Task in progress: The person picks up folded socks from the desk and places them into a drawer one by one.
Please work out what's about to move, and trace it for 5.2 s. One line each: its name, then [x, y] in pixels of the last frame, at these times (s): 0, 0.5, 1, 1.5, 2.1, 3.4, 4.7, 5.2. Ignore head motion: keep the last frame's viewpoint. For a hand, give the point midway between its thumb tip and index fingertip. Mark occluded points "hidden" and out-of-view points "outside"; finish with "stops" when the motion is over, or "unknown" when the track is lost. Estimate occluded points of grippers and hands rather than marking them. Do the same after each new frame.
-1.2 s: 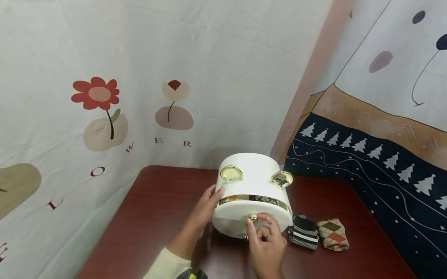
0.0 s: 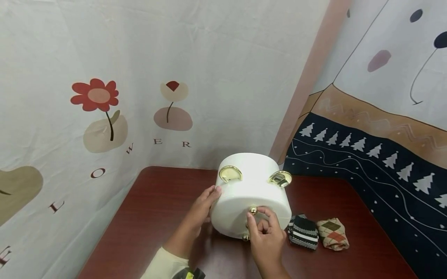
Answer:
white middle drawer with gold knob: [239, 221] [239, 221] [239, 221] [249, 220] [250, 222] [253, 237] [255, 243] [255, 244]
right hand: [246, 212] [245, 217] [241, 223] [240, 225] [241, 228] [245, 255] [246, 270] unknown

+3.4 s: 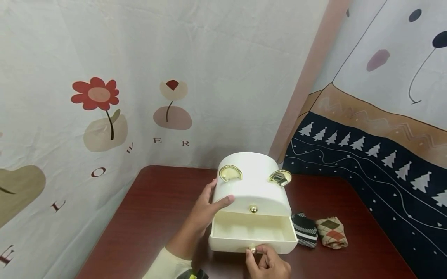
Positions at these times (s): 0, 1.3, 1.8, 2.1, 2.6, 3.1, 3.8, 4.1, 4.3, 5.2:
right hand: [245, 253] [245, 267] unknown

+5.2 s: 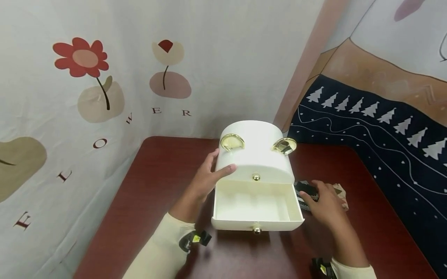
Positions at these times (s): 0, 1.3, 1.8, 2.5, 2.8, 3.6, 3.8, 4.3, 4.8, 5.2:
folded black and white striped socks: [306, 192] [304, 196] [304, 195] [307, 193] [310, 191] [315, 189] [318, 188] [327, 183] [300, 187] [271, 196]
right hand: [303, 187] [295, 190] [295, 191] [300, 191] [305, 189] [307, 184] [311, 183] [325, 179] [299, 184] [272, 195]

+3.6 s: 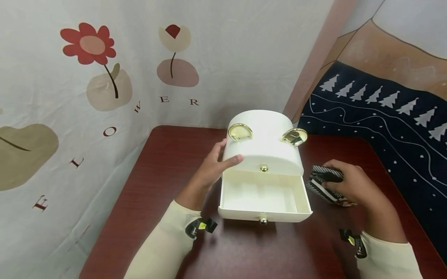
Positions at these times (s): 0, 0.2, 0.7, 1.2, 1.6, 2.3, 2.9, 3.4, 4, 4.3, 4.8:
folded black and white striped socks: [325, 183] [328, 182] [339, 177] [310, 180] [279, 189] [267, 192] [268, 196] [258, 197] stops
right hand: [317, 178] [321, 176] [336, 173] [309, 178] [279, 188] [264, 188] [271, 189] [264, 193] stops

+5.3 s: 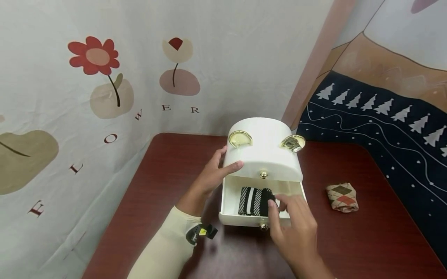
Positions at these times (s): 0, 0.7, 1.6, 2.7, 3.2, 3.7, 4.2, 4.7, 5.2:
white middle drawer with gold knob: [262, 207] [265, 208] [264, 202] [262, 189] stops
left hand: [227, 154] [227, 155] [227, 155] [226, 157] [226, 157] [227, 159] [227, 163] stops
right hand: [265, 198] [259, 229] [254, 216] [252, 196] [253, 192] [253, 190] [253, 193] [248, 204] [248, 203]

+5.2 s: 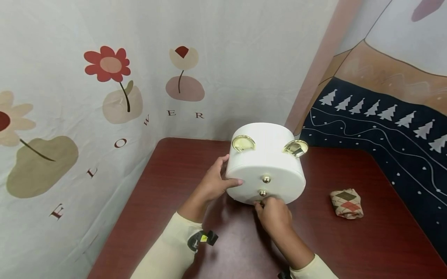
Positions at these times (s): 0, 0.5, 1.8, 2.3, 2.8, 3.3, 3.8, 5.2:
white bottom drawer with gold knob: [256, 200] [258, 200] [261, 209] [261, 212] stops
right hand: [251, 207] [252, 209] [251, 224] [252, 233] [253, 239] [253, 241] [266, 228] [334, 191]

